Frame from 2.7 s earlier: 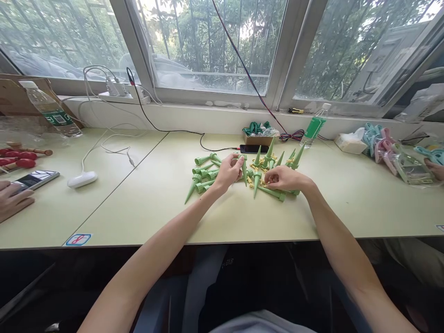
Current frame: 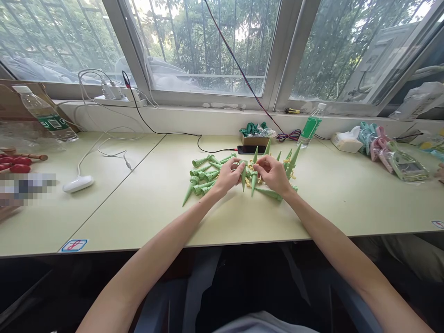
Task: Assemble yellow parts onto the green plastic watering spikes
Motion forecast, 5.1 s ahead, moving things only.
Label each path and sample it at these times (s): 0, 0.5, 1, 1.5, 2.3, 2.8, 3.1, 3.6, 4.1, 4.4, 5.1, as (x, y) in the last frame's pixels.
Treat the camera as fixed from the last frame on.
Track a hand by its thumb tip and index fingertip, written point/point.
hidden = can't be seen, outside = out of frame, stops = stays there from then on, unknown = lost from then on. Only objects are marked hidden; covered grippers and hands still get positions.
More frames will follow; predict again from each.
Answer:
green plastic watering spike: (243, 177) (246, 176) (246, 176) (244, 176) (244, 177) (245, 177) (244, 164) (246, 167) (247, 160) (248, 161) (252, 170)
left hand: (248, 161)/(245, 164) (248, 161)/(244, 165) (249, 163)/(245, 165) (247, 161)/(243, 167) (248, 164)/(244, 165) (249, 166)/(247, 164) (249, 166)/(246, 157) (244, 155)/(247, 180) (255, 170)/(251, 171) (253, 167)/(251, 163) (252, 163)/(250, 177)
right hand: (252, 165)/(257, 167) (250, 167)/(255, 168) (251, 166)/(256, 170) (250, 166)/(252, 167) (251, 166)/(256, 176) (251, 167)/(257, 177) (253, 162)/(258, 173) stops

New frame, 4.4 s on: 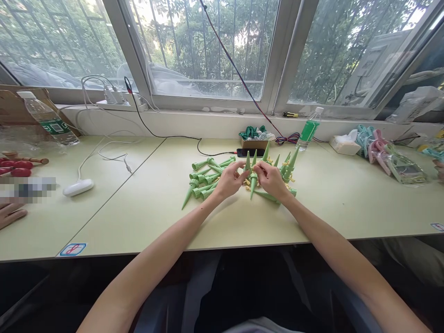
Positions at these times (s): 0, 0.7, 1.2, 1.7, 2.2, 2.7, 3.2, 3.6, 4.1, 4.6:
green plastic watering spike: (248, 164) (252, 173) (248, 170) (248, 168) (246, 162) (249, 164) (251, 174) (250, 170) (251, 168) (246, 166)
left hand: (252, 170)/(250, 166) (251, 166)/(249, 180) (253, 177)/(247, 171) (245, 160)/(248, 180) (253, 172)/(249, 177) (251, 171)/(248, 165) (251, 166)/(248, 179) (255, 175)/(246, 177) (248, 168)/(244, 168) (254, 170)/(248, 176)

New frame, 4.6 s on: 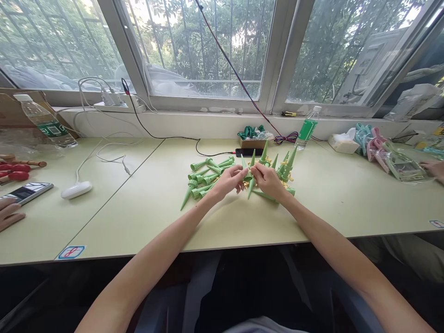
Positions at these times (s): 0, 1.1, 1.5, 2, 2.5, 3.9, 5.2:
green plastic watering spike: (245, 166) (248, 174) (249, 177) (248, 170) (250, 166) (248, 164) (250, 171)
left hand: (252, 170)/(247, 176) (248, 164)/(245, 182) (249, 168)/(245, 180) (253, 177)/(246, 174) (248, 165)/(242, 176) (247, 170)/(243, 164) (247, 174)/(251, 169)

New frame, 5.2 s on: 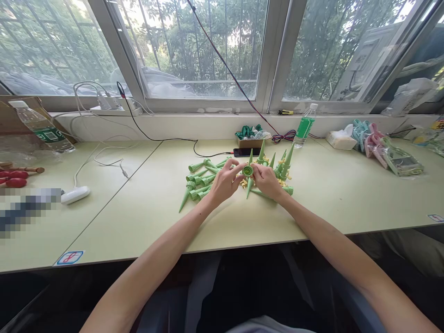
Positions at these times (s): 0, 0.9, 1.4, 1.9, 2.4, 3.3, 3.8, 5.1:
green plastic watering spike: (248, 171) (245, 176) (244, 166) (249, 171) (244, 169) (245, 167) (246, 170) (248, 180)
left hand: (244, 174)/(249, 168) (249, 167)/(245, 179) (250, 175)/(247, 177) (246, 176)/(252, 171) (241, 168)/(239, 167) (250, 172)/(244, 178) (246, 173)/(249, 169) (248, 173)/(242, 181)

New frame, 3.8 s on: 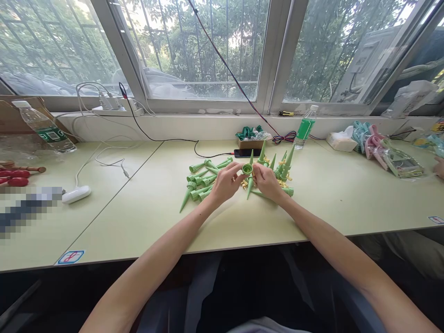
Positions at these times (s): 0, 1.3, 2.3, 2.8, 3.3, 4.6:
green plastic watering spike: (247, 170) (248, 181) (249, 181) (240, 180) (237, 182) (237, 182)
left hand: (247, 174)/(250, 170) (249, 174)/(243, 182) (250, 173)/(244, 182) (246, 172)/(243, 170) (245, 176)/(244, 178) (244, 176)/(245, 179)
right hand: (252, 164)/(255, 177) (248, 167)/(256, 178) (249, 166)/(257, 179) (245, 169)/(257, 180) (244, 173)/(257, 182) (245, 174)/(255, 183)

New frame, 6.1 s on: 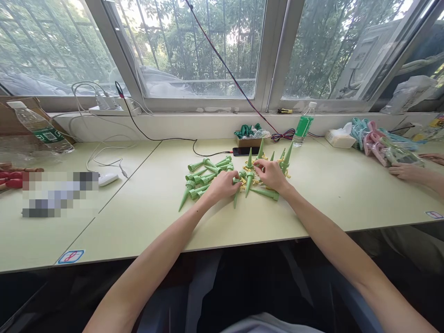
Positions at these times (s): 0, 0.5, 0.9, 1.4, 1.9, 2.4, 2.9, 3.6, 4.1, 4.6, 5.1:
left hand: (241, 183)/(240, 183) (241, 178)/(240, 182) (241, 177)/(240, 182) (240, 177)/(240, 182) (241, 177)/(240, 182) (240, 177)/(240, 182) (242, 179)/(242, 179) (243, 179)/(242, 182) (240, 177)/(241, 182) (241, 181)/(241, 182) (235, 173)/(239, 174)
right hand: (255, 167)/(252, 167) (256, 172)/(248, 168) (257, 174)/(247, 172) (256, 174)/(249, 174) (256, 176)/(251, 175) (254, 174)/(254, 176) (246, 172)/(247, 174) (244, 173)/(248, 179) (244, 173)/(245, 178) (246, 171)/(248, 175) (247, 173)/(250, 175)

